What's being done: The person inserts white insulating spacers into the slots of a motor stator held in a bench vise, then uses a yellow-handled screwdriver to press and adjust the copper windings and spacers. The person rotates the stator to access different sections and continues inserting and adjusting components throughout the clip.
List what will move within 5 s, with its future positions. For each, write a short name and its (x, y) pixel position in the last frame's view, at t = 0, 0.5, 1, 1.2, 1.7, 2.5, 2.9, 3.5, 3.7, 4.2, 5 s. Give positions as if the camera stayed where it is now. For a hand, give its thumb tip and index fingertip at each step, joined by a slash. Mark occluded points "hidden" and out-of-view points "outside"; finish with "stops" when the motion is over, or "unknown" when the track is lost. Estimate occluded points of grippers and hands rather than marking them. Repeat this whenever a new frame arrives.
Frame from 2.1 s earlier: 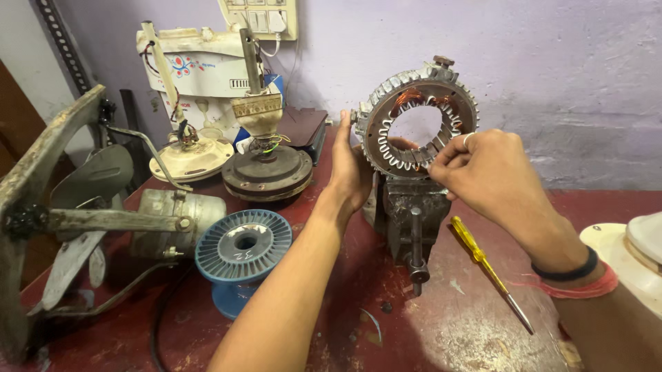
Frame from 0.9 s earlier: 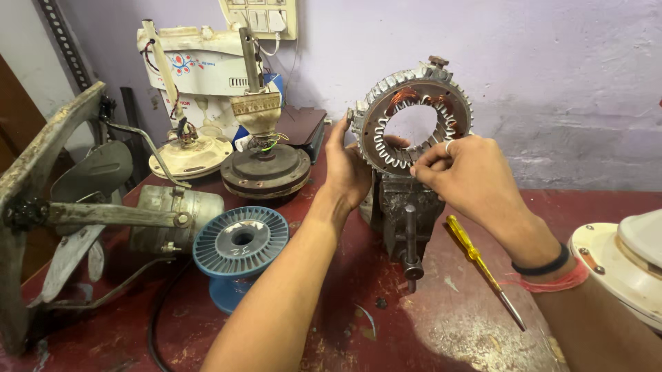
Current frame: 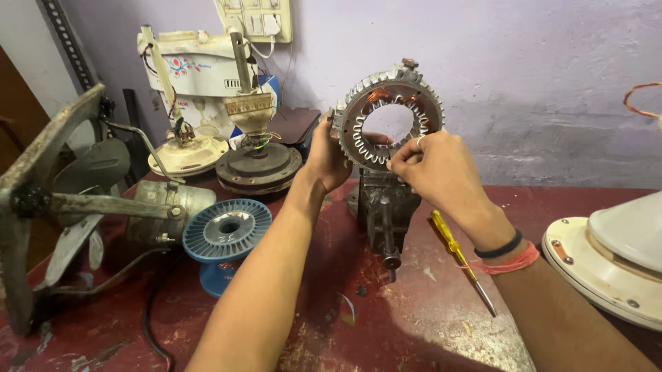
thin copper winding wire: (390, 164) (389, 166) (391, 168) (394, 167) (405, 159) (399, 161) (404, 162) (404, 162) (405, 169) (402, 165) (402, 162)
left hand: (334, 111)/(372, 116) (336, 105)/(380, 113) (340, 113)/(376, 123) (342, 118)/(381, 129) (345, 119)/(380, 126) (333, 103)/(385, 133) (339, 112)/(378, 123) (363, 112)/(354, 120) (407, 186)/(377, 175) (406, 183)/(391, 178) (393, 154)/(383, 156)
right hand: (397, 164)/(396, 164) (393, 165)/(397, 160) (395, 167)/(395, 164) (396, 164)/(395, 164) (411, 156)/(417, 163) (439, 136)/(453, 100) (404, 164)/(404, 128) (410, 163)/(409, 134) (410, 167)/(414, 132) (425, 149)/(412, 134) (423, 154)/(412, 134)

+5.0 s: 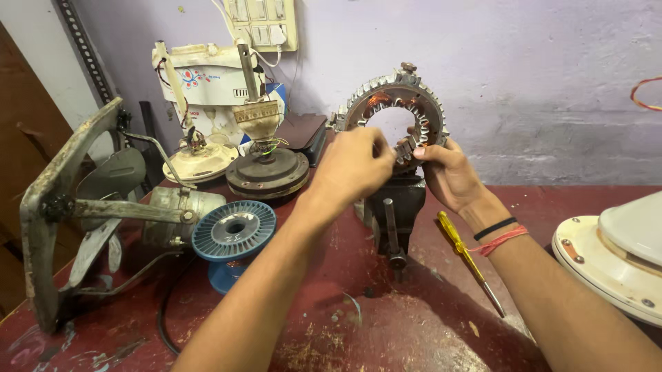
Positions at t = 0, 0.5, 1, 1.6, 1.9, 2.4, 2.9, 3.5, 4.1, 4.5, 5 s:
left hand: (389, 152)/(381, 154) (392, 141)/(389, 139) (401, 157)/(398, 155) (397, 161)/(392, 155) (400, 156)/(396, 150) (404, 172)/(407, 160) (392, 193)/(381, 176) (380, 172)/(389, 155) (382, 172)/(392, 167) (389, 177)/(397, 167) (391, 176)/(397, 168)
right hand: (419, 152)/(409, 133) (422, 150)/(409, 129) (420, 151)/(411, 128) (421, 151)/(411, 129) (420, 152)/(411, 130) (420, 151)/(411, 128) (405, 159)/(408, 132) (401, 166)/(405, 138) (405, 162)/(404, 139) (410, 161)/(409, 135) (406, 158)/(410, 133)

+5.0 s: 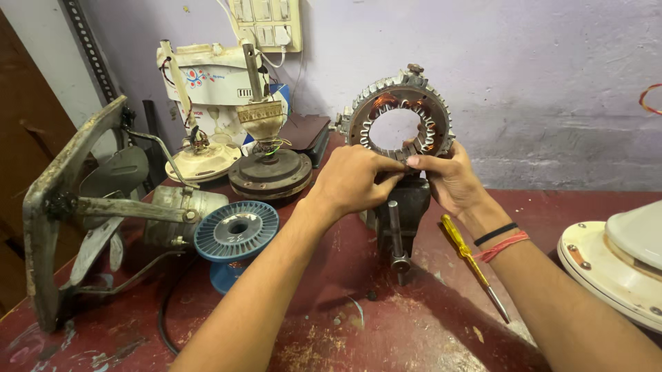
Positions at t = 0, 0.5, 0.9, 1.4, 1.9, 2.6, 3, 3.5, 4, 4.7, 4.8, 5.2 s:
thin copper winding wire: (407, 168) (401, 167) (398, 172) (395, 183) (398, 193) (373, 255) (399, 172) (409, 178) (399, 173) (381, 295) (386, 346) (407, 171)
left hand: (397, 179)/(403, 171) (387, 182)/(395, 168) (383, 182)/(395, 173) (384, 191)/(390, 186) (385, 195)/(394, 192) (360, 248)/(365, 238) (416, 187)/(379, 187) (397, 186)/(404, 188) (381, 175)/(387, 174) (343, 285)/(374, 299) (335, 340)/(368, 350) (418, 201)/(401, 180)
right hand: (412, 161)/(416, 136) (410, 162)/(413, 134) (408, 167)/(403, 149) (413, 169)/(411, 141) (411, 160)/(407, 145) (409, 163)/(406, 140) (420, 153)/(413, 133) (415, 160)/(413, 138) (417, 157)/(413, 142) stops

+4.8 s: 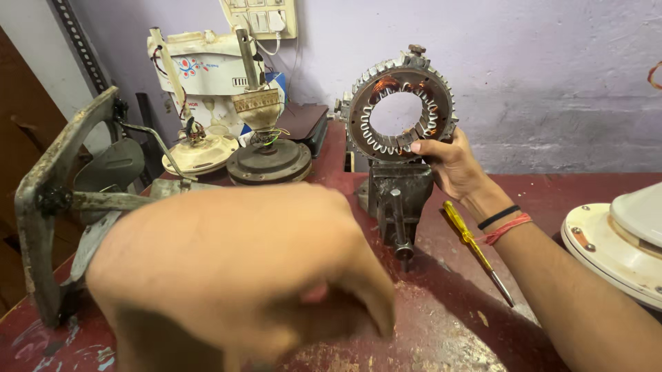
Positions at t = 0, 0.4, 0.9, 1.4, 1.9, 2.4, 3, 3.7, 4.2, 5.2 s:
thin copper winding wire: (391, 333) (410, 156) (411, 159) (409, 148) (415, 168) (433, 199) (448, 180) (410, 138) (406, 141) (405, 146)
left hand: (342, 329)/(376, 338) (423, 185)/(405, 165) (413, 168)/(401, 166) (403, 150)/(408, 122) (408, 154)/(418, 136) (398, 161)/(419, 151) (395, 166)/(418, 157) (334, 119)/(312, 101) (328, 103)/(374, 115) (334, 101)/(384, 120)
right hand: (414, 146)/(412, 124) (415, 151)/(410, 126) (416, 149)/(414, 130) (426, 155)/(416, 126) (414, 174)/(446, 186) (443, 209)/(457, 214) (457, 175)/(452, 181) (411, 134)/(427, 141) (411, 139)/(427, 150) (408, 143)/(420, 154)

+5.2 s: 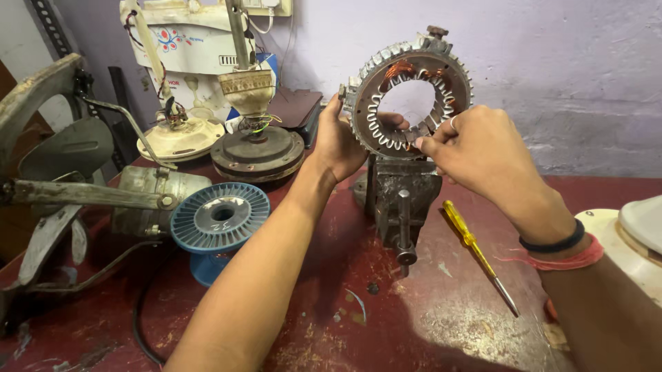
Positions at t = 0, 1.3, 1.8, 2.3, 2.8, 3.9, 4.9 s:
thin copper winding wire: (417, 143) (410, 145) (411, 146) (430, 141) (414, 141) (429, 159) (420, 147)
left hand: (338, 89)/(393, 113) (345, 94)/(397, 117) (353, 98)/(394, 113) (352, 99)/(387, 104) (344, 96)/(394, 111) (354, 109)/(389, 113) (354, 134)/(400, 118)
right hand: (423, 140)/(435, 153) (412, 146)/(433, 151) (412, 146)/(432, 151) (439, 140)/(445, 154) (419, 139)/(440, 153) (429, 157)/(452, 181) (427, 142)/(429, 108)

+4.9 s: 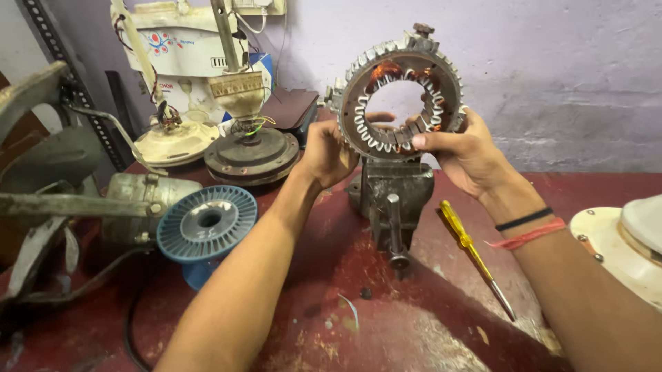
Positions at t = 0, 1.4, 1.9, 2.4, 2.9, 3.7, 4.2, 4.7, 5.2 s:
thin copper winding wire: (412, 145) (444, 137) (435, 140) (421, 144) (415, 137) (428, 125) (430, 118) (432, 111) (436, 118)
left hand: (343, 133)/(390, 114) (413, 119)/(397, 95) (412, 129)/(398, 103) (413, 138)/(397, 118) (406, 142)/(394, 121) (465, 129)/(428, 134) (429, 103)/(422, 134) (437, 88)/(426, 123) (450, 104)/(437, 131)
right hand: (418, 139)/(420, 103) (458, 125)/(465, 132) (442, 137)/(445, 148) (440, 113)/(474, 61) (428, 126)/(422, 100) (438, 125)/(427, 99) (439, 123)/(428, 98) (438, 128)/(427, 106) (441, 119)/(427, 96)

